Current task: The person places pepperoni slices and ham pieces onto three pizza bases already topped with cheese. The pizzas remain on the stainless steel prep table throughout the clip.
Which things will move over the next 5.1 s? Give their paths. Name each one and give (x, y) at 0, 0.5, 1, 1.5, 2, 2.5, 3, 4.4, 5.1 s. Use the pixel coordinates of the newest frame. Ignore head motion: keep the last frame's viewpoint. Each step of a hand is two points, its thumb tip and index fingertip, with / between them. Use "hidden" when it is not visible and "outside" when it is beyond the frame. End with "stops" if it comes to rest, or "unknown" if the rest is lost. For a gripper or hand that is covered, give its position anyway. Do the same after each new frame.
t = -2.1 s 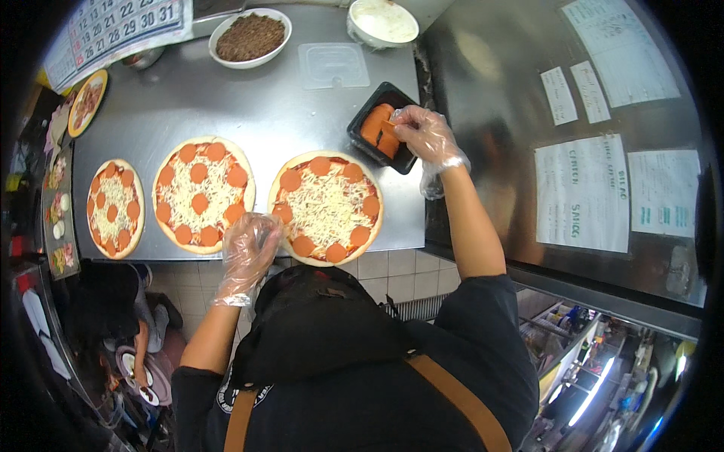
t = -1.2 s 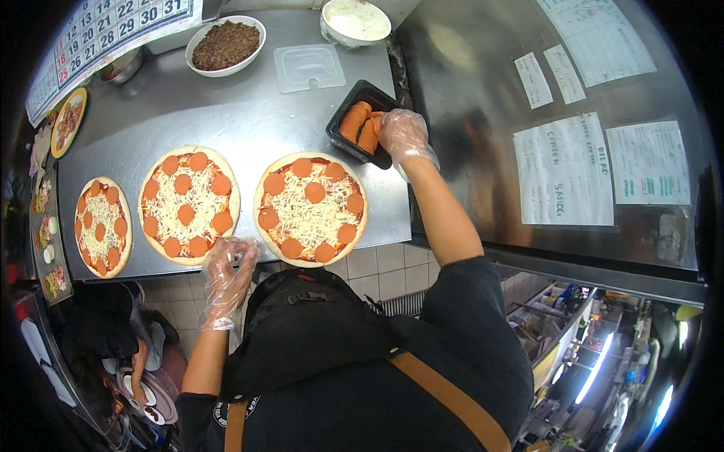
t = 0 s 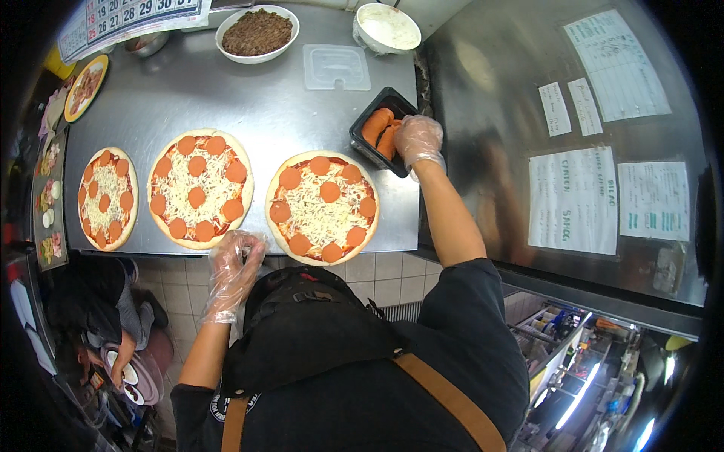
black pepperoni container: (387, 132) (387, 132) (387, 132) (387, 132) (387, 132) (387, 132) (376, 131) (276, 50) (276, 50)
clear plastic lid: (336, 68) (336, 68) (336, 68) (336, 68) (338, 67) (392, 123) (385, 125) (303, 44) (303, 44)
pepperoni slice: (398, 125) (336, 209) (318, 220) (321, 221) (321, 221) (321, 221) (321, 221) hidden hidden
left hand: (261, 245)/(253, 246) (262, 242)/(255, 241) (265, 242)/(258, 240) (316, 101)/(320, 84) (317, 72)/(330, 58) (370, 113)/(362, 106) (356, 124)/(333, 120) (45, 192)/(58, 125) (105, 106)/(104, 110)
right hand: (402, 123)/(408, 128) (341, 205)/(348, 205) (322, 217)/(330, 218) (390, 207)/(391, 204) (406, 225)/(405, 223) (413, 181)/(409, 179) (388, 141)/(397, 147) (134, 213)/(133, 204) (92, 194)/(104, 184)

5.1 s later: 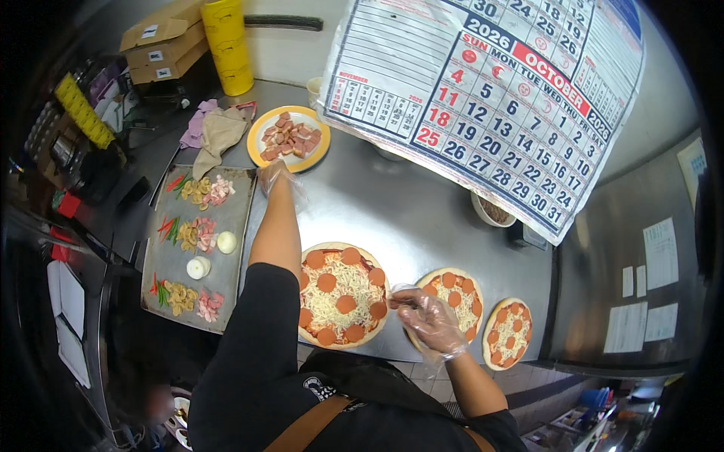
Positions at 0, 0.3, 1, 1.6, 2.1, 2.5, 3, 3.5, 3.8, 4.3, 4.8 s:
yellow-rimmed plate of ham: (288, 139) (351, 177) (396, 213) stops
handful of ham pieces: hidden hidden (391, 207) (387, 207) (370, 264) (347, 289) (337, 299) (333, 311) (333, 314) (309, 313) (311, 318)
left hand: (308, 169)/(301, 170) (332, 195)/(319, 199) (331, 237)/(319, 242) (314, 293)/(314, 295) (347, 252)/(365, 247) (333, 277)/(345, 269) (339, 301)/(334, 288) (345, 318)/(337, 300) (343, 317)/(336, 302) (310, 314)/(304, 303) (313, 320)/(307, 304)
right hand: (406, 312)/(404, 301) (419, 289)/(421, 283) (389, 231)/(381, 215) (385, 216)/(378, 206) (373, 269)/(369, 256) (350, 292)/(348, 280) (352, 305)/(349, 298) (354, 317)/(354, 309) (355, 318)/(357, 314) (363, 275)/(366, 274) (350, 282)/(352, 272)

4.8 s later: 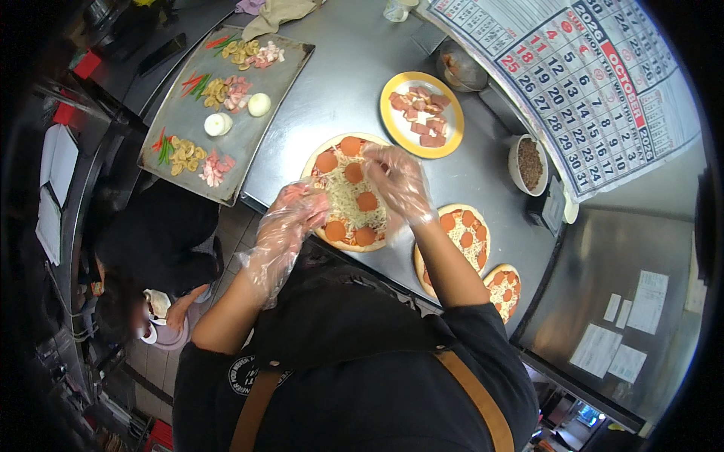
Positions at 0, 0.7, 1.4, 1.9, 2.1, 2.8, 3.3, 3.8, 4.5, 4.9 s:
handful of ham pieces: (308, 201) (293, 203) (294, 205) (296, 203) (283, 212) (266, 222) (285, 222) (312, 218) (290, 210) (291, 215)
left hand: (311, 204)/(307, 186) (294, 200)/(289, 184) (289, 208)/(287, 186) (306, 204)/(299, 182) (294, 204)/(291, 188) (266, 220)/(263, 205) (291, 221)/(283, 207) (316, 215)/(315, 202) (289, 204)/(291, 192) (289, 209)/(291, 195)
right hand: (363, 168)/(366, 158) (350, 174)/(352, 174) (327, 182)/(331, 173) (324, 212)/(319, 203) (311, 211)/(307, 205) (358, 208)/(358, 206) (322, 215)/(327, 210) (338, 218)/(341, 214) (360, 215)/(365, 208) (354, 220)/(361, 218)

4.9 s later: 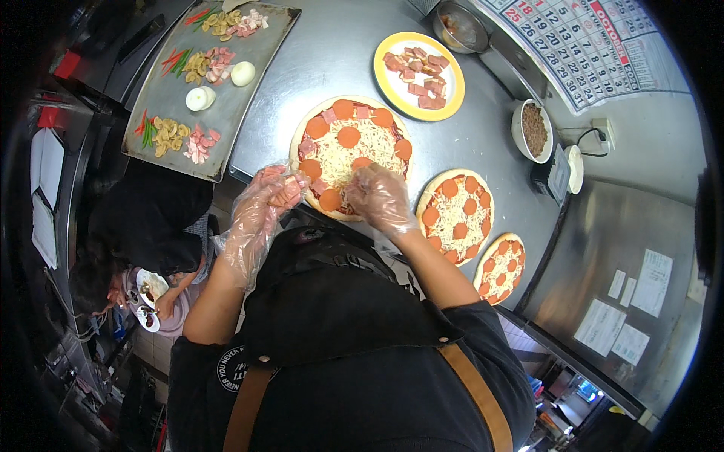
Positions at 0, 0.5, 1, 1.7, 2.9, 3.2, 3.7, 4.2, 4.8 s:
handful of ham pieces: (284, 188) (312, 183) (334, 180) (316, 173) (329, 188) (340, 178) (351, 176) (344, 178) (350, 170)
left hand: (281, 182)/(283, 167) (317, 185)/(316, 165) (346, 186)/(343, 168) (325, 173)/(319, 157) (334, 190)/(332, 172) (354, 187)/(350, 168) (363, 186)/(361, 163) (352, 180)/(349, 162) (359, 179)/(358, 162)
right hand: (352, 189)/(359, 187) (350, 204)/(353, 190) (375, 192)/(376, 187) (392, 203)/(391, 200) (376, 203)/(380, 189) (363, 196)/(370, 190) (384, 190)/(386, 191) (401, 168)/(401, 167) (377, 178)/(380, 180)

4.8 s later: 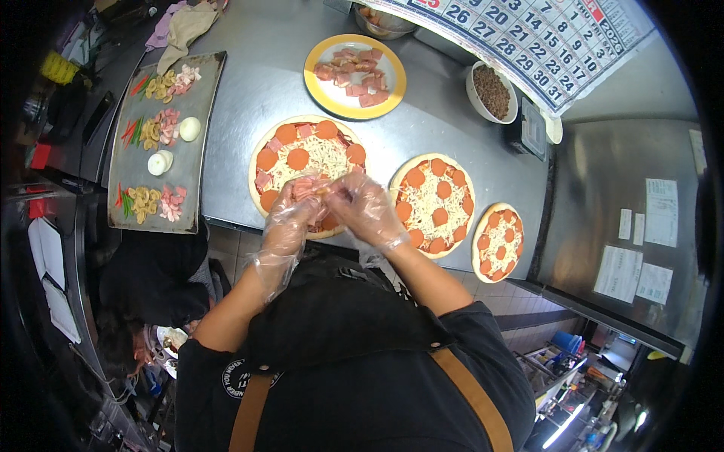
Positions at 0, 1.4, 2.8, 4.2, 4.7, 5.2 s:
handful of ham pieces: (305, 191) (284, 200) (246, 213) (270, 210) (278, 203) (266, 212)
left hand: (314, 197)/(312, 180) (271, 187)/(281, 177) (233, 198)/(244, 195) (270, 194)/(274, 192) (290, 193)/(290, 195) (252, 204)/(264, 188)
right hand: (331, 191)/(336, 191) (296, 208)/(295, 199) (308, 152)/(310, 152) (324, 163)/(327, 161) (302, 183)/(299, 176) (286, 206)/(285, 197)

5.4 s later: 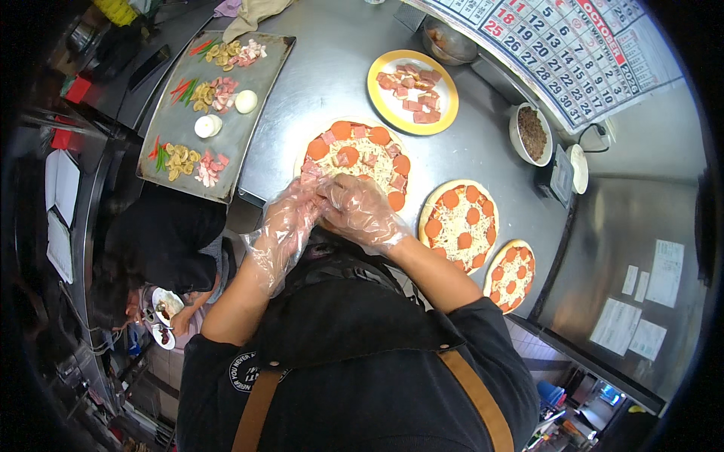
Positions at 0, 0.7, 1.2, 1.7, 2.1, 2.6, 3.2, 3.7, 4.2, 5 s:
handful of ham pieces: (304, 200) (310, 184) (300, 193) (310, 193) (324, 187) (316, 189) (312, 190) (316, 188) (308, 191) (295, 196)
left hand: (308, 192)/(314, 174) (309, 195)/(312, 170) (300, 196)/(299, 179) (309, 194)/(311, 176) (324, 194)/(328, 174) (316, 190)/(317, 171) (310, 194)/(313, 174) (316, 192)/(319, 172) (305, 186)/(311, 173) (285, 183)/(293, 176)
right hand: (321, 210)/(321, 193) (374, 188)/(372, 189) (358, 191)/(364, 185) (370, 202)/(370, 197) (381, 202)/(381, 198) (359, 201)/(365, 194) (360, 197)/(368, 189) (359, 196)/(364, 191) (358, 201)/(365, 200) (340, 188)/(342, 183)

